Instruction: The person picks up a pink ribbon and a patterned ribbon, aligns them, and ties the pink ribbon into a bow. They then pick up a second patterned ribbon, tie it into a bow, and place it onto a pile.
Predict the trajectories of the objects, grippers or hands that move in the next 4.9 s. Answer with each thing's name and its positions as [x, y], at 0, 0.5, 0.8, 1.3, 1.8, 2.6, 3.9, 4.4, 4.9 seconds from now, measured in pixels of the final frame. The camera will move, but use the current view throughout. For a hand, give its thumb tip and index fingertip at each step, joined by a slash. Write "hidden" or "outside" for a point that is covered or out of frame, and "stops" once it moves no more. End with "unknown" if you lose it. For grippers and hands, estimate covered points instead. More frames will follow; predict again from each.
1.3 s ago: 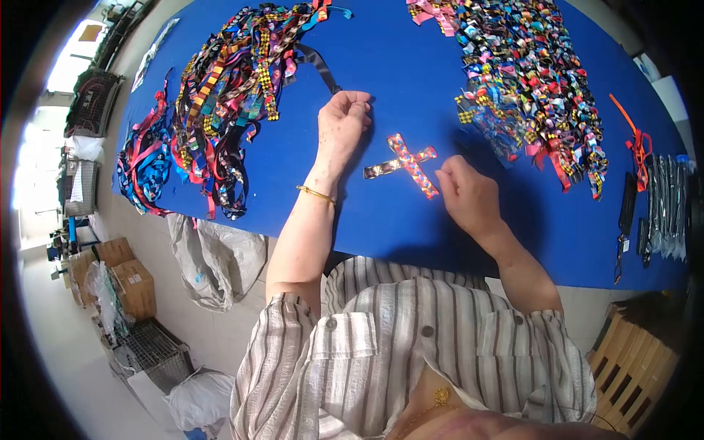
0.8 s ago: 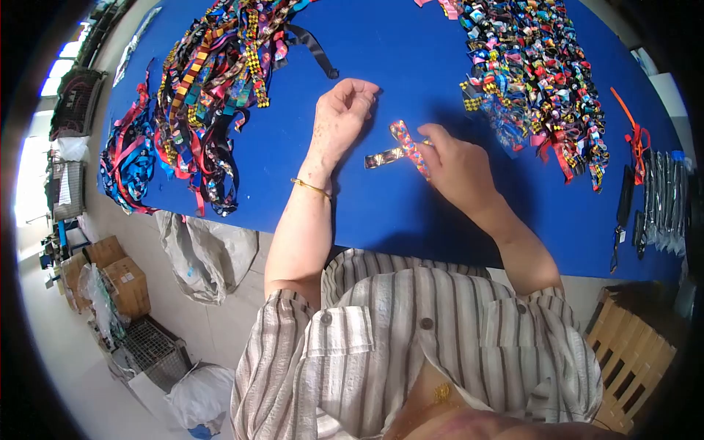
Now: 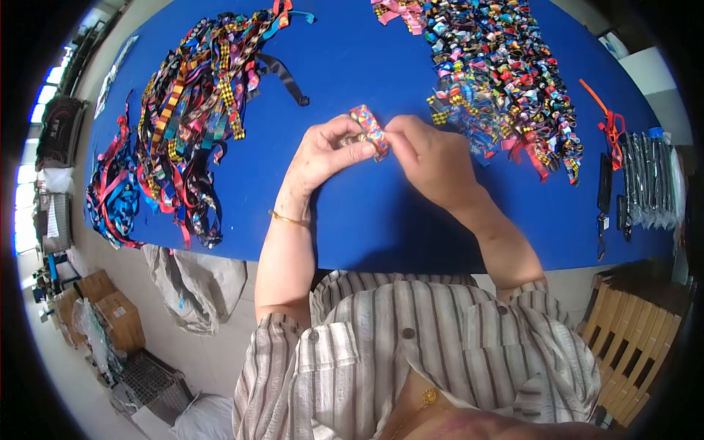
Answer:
pink and dark patterned crossed ribbon bow: [371, 133] [374, 131] [377, 133] [373, 123] [382, 131] [383, 133] [374, 120] [376, 108] [371, 97]
left hand: [372, 149]/[370, 143] [376, 141]/[367, 144] [376, 143]/[371, 142] [370, 128]/[369, 131] [377, 132]/[378, 135] [380, 139]/[380, 138] [374, 137]/[372, 129] [358, 121]/[361, 121] [348, 122]/[349, 117]
right hand: [394, 135]/[399, 132] [391, 131]/[399, 114] [387, 136]/[391, 132] [383, 138]/[385, 137] [392, 128]/[394, 133] [395, 134]/[394, 138] [393, 127]/[399, 122] [387, 108]/[394, 111] [382, 92]/[391, 94]

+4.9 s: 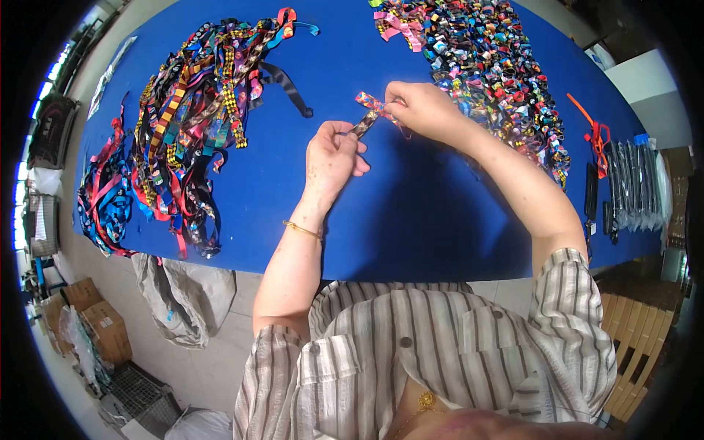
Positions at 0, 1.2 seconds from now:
pink and dark patterned crossed ribbon bow: [376, 111] [397, 36]
right hand: [388, 107]/[396, 110] [409, 37]/[414, 35]

